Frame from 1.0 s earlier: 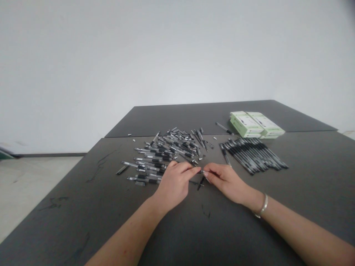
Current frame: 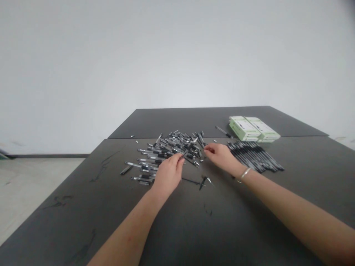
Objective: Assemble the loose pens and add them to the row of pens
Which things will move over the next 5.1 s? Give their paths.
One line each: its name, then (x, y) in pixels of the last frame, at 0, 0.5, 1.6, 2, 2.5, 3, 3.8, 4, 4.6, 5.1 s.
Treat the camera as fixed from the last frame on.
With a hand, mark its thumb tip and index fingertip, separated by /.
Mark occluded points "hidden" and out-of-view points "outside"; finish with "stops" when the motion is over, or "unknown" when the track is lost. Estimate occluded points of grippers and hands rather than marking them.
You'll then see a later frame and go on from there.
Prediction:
clear pen with black grip: (187, 151) hidden (193, 156) (198, 164) (197, 163) (198, 163) (197, 162) (197, 162) (198, 164) (199, 165)
clear pen cap with black clip: hidden (198, 154) (208, 160) (215, 148) (215, 149) (217, 148) (219, 150) (217, 153) (218, 152) (215, 157)
right hand: (206, 152)/(205, 154) (200, 154)/(202, 155) (211, 158)/(209, 155) (220, 149)/(216, 147) (219, 150)/(216, 148) (222, 149)/(218, 146) (218, 154)/(215, 150) (215, 157)/(213, 153) (223, 152)/(220, 151) (216, 159)/(211, 155)

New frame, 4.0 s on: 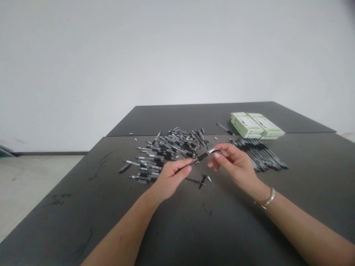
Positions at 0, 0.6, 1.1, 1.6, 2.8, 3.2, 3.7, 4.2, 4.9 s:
clear pen with black grip: (196, 160) (197, 162) (197, 163) (199, 165) hidden hidden (228, 165) stops
left hand: (192, 168)/(198, 162) (191, 169)/(198, 167) (192, 171)/(200, 167) (195, 171)/(202, 168) (190, 166)/(194, 166) (187, 163)/(191, 164) (185, 163)/(190, 164) (184, 163)/(189, 164) (172, 154)/(176, 151)
right hand: (215, 155)/(213, 151) (223, 150)/(220, 149) (216, 158)/(211, 154) (214, 158)/(211, 157) (222, 156)/(228, 161) (227, 154)/(233, 155) (206, 140)/(207, 139) (201, 139)/(203, 140) (189, 150)/(187, 150)

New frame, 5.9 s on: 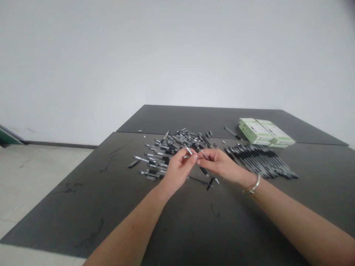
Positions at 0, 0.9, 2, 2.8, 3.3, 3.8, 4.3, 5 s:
clear pen barrel with black grip: hidden (189, 154) (188, 156) (182, 152) (182, 151) (187, 152) (188, 152) (192, 152)
thin ink refill: (204, 157) (204, 167) (216, 172) (199, 155) (196, 154) hidden hidden hidden
silver pen tip cone: (224, 142) (224, 142) hidden (223, 140) (208, 151) (208, 159) (210, 160) (211, 160)
right hand: (196, 162)/(199, 166) (207, 170)/(200, 176) (224, 145)/(218, 146) (223, 141)/(222, 142) (209, 151)/(208, 151) (208, 162)/(208, 158) stops

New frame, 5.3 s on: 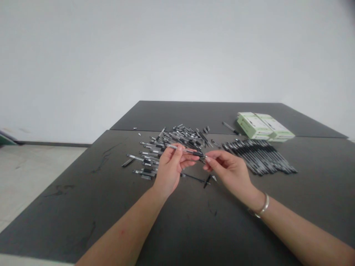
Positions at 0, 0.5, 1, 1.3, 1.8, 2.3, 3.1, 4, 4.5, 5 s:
clear pen barrel with black grip: (187, 151) (187, 151) (188, 152) (188, 152) (188, 152) (189, 153) (187, 152) (187, 152) (186, 152) (175, 151)
silver pen tip cone: (206, 157) (207, 158) (208, 157) (207, 157) (207, 158) (208, 158) (206, 159) (206, 160) (205, 160) (192, 161)
left hand: (183, 147)/(184, 149) (184, 146)/(185, 149) (187, 148)/(187, 150) (186, 147)/(186, 150) (186, 148)/(186, 150) (188, 149)/(187, 151) (186, 149)/(186, 150) (186, 149)/(186, 151) (185, 148)/(185, 150) (171, 142)/(174, 146)
right hand: (207, 159)/(205, 158) (206, 160)/(205, 157) (209, 156)/(206, 167) (207, 159)/(205, 164) (207, 158)/(207, 169) (208, 157)/(208, 170) (207, 158)/(206, 169) (207, 158)/(207, 170) (205, 161)/(205, 168) (208, 147)/(205, 149)

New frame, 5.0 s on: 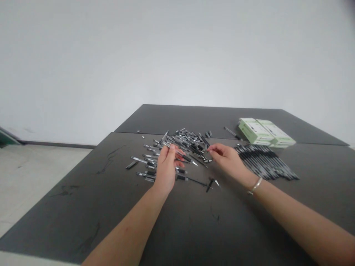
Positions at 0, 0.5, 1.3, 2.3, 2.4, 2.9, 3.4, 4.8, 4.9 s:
clear pen barrel with black grip: (180, 154) (174, 156) (165, 154) (154, 150) (150, 149) (146, 149) (146, 149) (140, 147) (140, 147)
silver pen tip cone: (195, 164) (185, 171) (176, 170) (166, 164) (162, 162) (158, 162) (158, 162) (153, 160) (153, 159)
left hand: (176, 145)/(178, 149) (172, 143)/(175, 148) (163, 141)/(167, 147) (152, 137)/(155, 143) (147, 136)/(150, 141) (141, 136)/(146, 141) (142, 137)/(147, 141) (136, 134)/(139, 139) (136, 134)/(140, 139)
right hand: (211, 151)/(208, 152) (198, 145)/(195, 144) (190, 147)/(187, 147) (189, 153)/(190, 152) (187, 152)/(188, 152) (172, 169)/(170, 166) (184, 160)/(179, 159) (159, 186)/(157, 175) (154, 187)/(155, 177)

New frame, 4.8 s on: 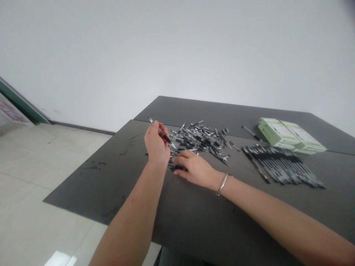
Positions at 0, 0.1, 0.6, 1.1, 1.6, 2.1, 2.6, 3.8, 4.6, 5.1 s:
clear pen barrel with black grip: (162, 134) (162, 134) (164, 135) (193, 153) (208, 168) (208, 167) (205, 147) (204, 142) (209, 148) (212, 148)
silver pen tip cone: (173, 147) (173, 147) (174, 148) (187, 171) (195, 183) (201, 186) (222, 159) (225, 154) hidden hidden
clear pen cap with black clip: hidden hidden (174, 164) (211, 157) (230, 155) (232, 158) (236, 156) (232, 158) (231, 161) (234, 156)
left hand: (159, 121)/(162, 126) (160, 121)/(162, 127) (161, 122)/(164, 127) (203, 138)/(205, 145) (223, 162)/(224, 167) (219, 156)/(218, 162) (204, 138)/(201, 143) (204, 138)/(203, 141) (212, 144)/(209, 147) (212, 147)/(211, 147)
right hand: (175, 172)/(174, 163) (171, 173)/(171, 164) (174, 165)/(175, 164) (212, 156)/(209, 156) (233, 159)/(229, 153) (233, 160)/(228, 156) (236, 159)/(234, 155) (232, 162)/(229, 156) (228, 163)/(227, 159) (230, 158)/(228, 154)

